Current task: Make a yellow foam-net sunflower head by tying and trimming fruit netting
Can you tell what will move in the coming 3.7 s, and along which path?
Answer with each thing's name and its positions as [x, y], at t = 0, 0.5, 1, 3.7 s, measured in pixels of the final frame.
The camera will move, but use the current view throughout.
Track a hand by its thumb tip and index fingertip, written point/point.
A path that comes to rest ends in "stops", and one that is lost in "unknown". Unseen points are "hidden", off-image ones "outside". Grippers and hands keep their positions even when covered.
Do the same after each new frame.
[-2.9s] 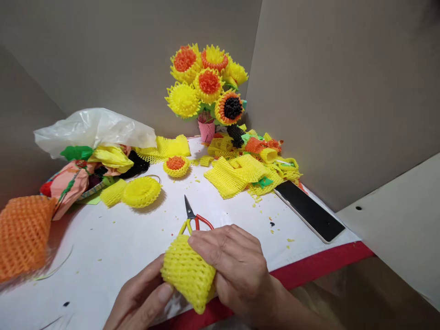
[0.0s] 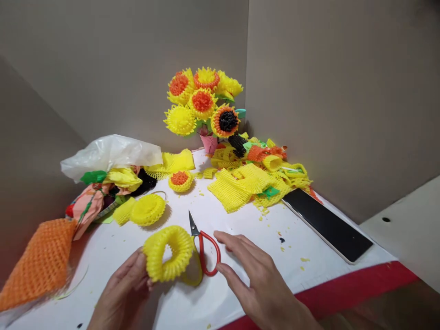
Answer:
yellow foam net sleeve: [168, 254] [108, 241] [106, 246] [153, 215]
yellow foam-net flower head: [148, 210] [148, 210] [148, 210] [188, 205]
left hand: [166, 265]/[163, 247] [106, 234]/[111, 229] [111, 234]/[111, 230] [132, 211]/[132, 205]
right hand: [222, 263]/[213, 237] [239, 251]/[223, 240] [154, 205]/[154, 198] [197, 196]/[198, 182]

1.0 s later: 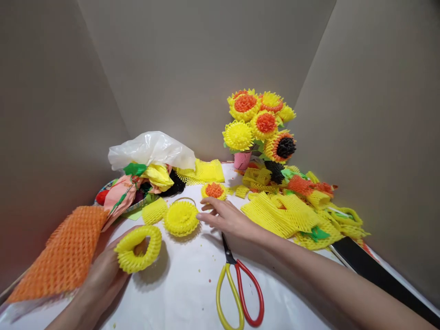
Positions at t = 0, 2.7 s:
yellow foam net sleeve: [139, 248] [189, 224]
yellow foam-net flower head: [181, 218] [248, 229]
left hand: [147, 235]/[146, 231] [172, 215]/[170, 207]
right hand: [199, 215]/[197, 207] [264, 223]/[257, 204]

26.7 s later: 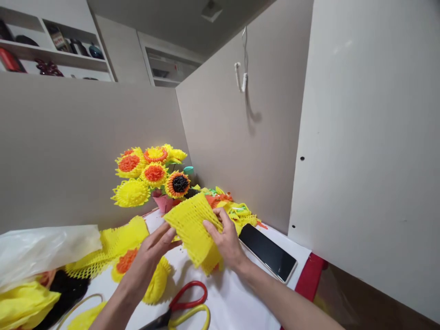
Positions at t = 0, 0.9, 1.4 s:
flat yellow foam net sheet: [194, 227] [68, 266] outside
left hand: [179, 223]/[186, 215] outside/[28, 246] outside/[9, 316]
right hand: [204, 221]/[208, 218] [125, 234]/[135, 215] [24, 310]/outside

